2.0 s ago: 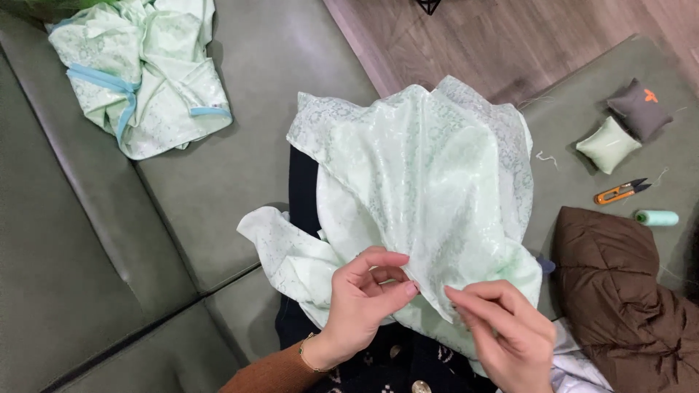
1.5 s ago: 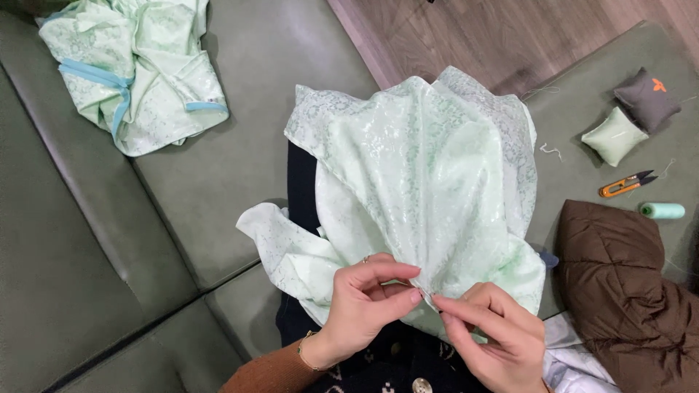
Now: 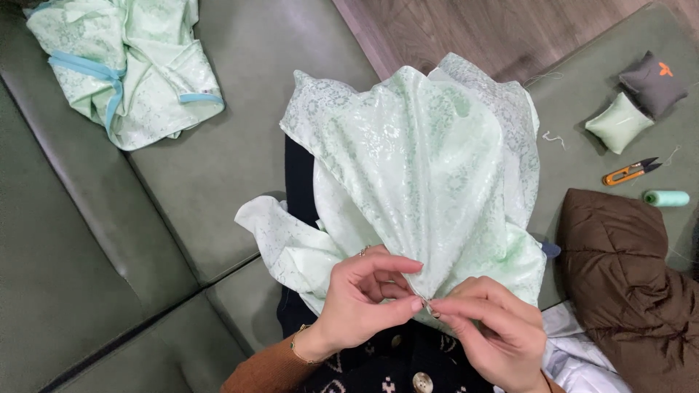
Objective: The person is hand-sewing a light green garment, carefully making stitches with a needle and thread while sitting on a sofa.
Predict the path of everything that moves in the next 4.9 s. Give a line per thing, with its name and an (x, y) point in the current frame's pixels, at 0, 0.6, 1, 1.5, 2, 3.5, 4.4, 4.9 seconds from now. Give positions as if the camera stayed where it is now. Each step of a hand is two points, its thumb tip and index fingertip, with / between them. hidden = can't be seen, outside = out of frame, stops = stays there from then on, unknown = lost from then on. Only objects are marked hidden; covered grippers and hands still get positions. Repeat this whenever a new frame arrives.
sewing needle with thread: (427, 303) (423, 296) (420, 298) (419, 305) (420, 310) (412, 300) (411, 302) (411, 305)
left hand: (421, 305)/(417, 268) (414, 294)/(411, 265) (413, 298)/(409, 269) (412, 305)/(411, 267) (414, 309)/(412, 269) (403, 296)/(399, 267) (404, 299)/(400, 267) (404, 302)/(400, 269)
right hand: (440, 309)/(436, 301) (437, 306)/(434, 296) (431, 312)/(431, 300) (430, 314)/(429, 305) (432, 310)/(427, 308) (435, 314)/(425, 300) (433, 320)/(422, 302) (432, 321)/(424, 304)

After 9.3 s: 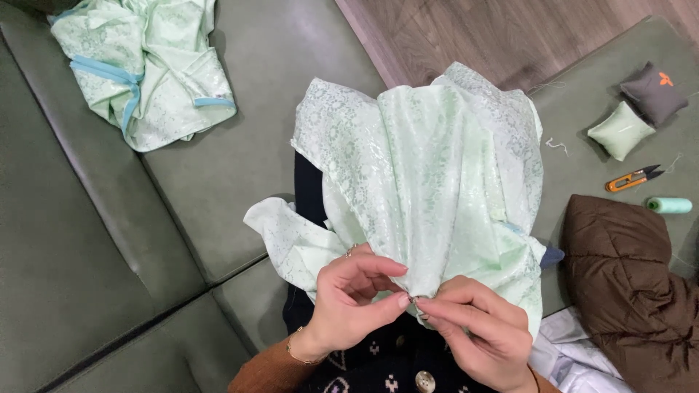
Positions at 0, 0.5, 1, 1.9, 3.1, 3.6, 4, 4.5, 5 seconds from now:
sewing needle with thread: (414, 300) (415, 294) (416, 285) (412, 291) (410, 281) (410, 281) (411, 285) (411, 286) (411, 293)
left hand: (407, 299)/(401, 270) (409, 298)/(398, 265) (402, 284)/(400, 264) (405, 289)/(401, 257) (405, 286)/(397, 258) (402, 282)/(396, 253) (403, 286)/(397, 258) (402, 286)/(396, 258) (405, 293)/(399, 255)
right hand: (430, 310)/(421, 300) (431, 297)/(424, 289) (440, 299)/(429, 288) (436, 298)/(423, 290) (435, 288)/(419, 278) (437, 290)/(423, 281) (436, 292)/(423, 283) (435, 298)/(424, 286) (435, 296)/(423, 291)

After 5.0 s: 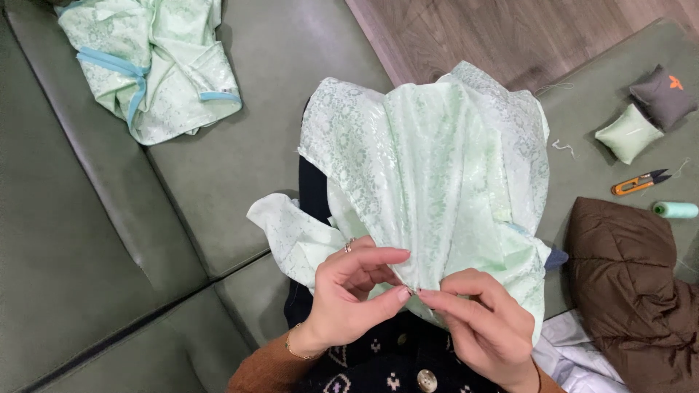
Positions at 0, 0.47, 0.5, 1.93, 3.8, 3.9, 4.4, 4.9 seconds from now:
light green patterned garment: (422, 194) (422, 195) (422, 195) (425, 193) (433, 213) (432, 215) (425, 203) (435, 208)
sewing needle with thread: (415, 291) (414, 293) (414, 293) (428, 264) hidden hidden hidden hidden
left hand: (409, 292)/(404, 254) (408, 293)/(402, 256) (408, 294)/(403, 256) (426, 265)/(431, 232) (429, 265)/(436, 262) (435, 261)/(434, 260) (466, 245)/(465, 265) (314, 102)/(306, 133)
right hand: (439, 295)/(428, 290) (433, 295)/(427, 290) (436, 294)/(427, 291) (434, 266)/(444, 272) unknown

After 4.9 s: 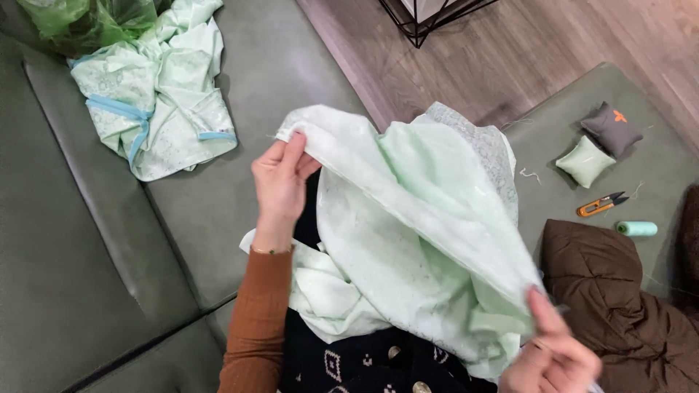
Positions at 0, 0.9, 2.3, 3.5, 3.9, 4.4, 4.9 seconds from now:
light green patterned garment: (413, 229) (400, 217) stops
sewing needle with thread: hidden (429, 290) (410, 286) (409, 293) stops
left hand: (303, 140)/(296, 166) (407, 280)/(403, 253) (404, 288)/(402, 266) (403, 294)/(400, 265) (401, 291)/(399, 262) (398, 291)/(398, 264) (400, 294)/(398, 269)
right hand: (546, 337)/(544, 345) (440, 296)/(438, 291) (422, 298)/(420, 285) (422, 299)/(420, 290) (425, 297)/(420, 290) (427, 297)/(416, 288) (420, 303)/(415, 293)

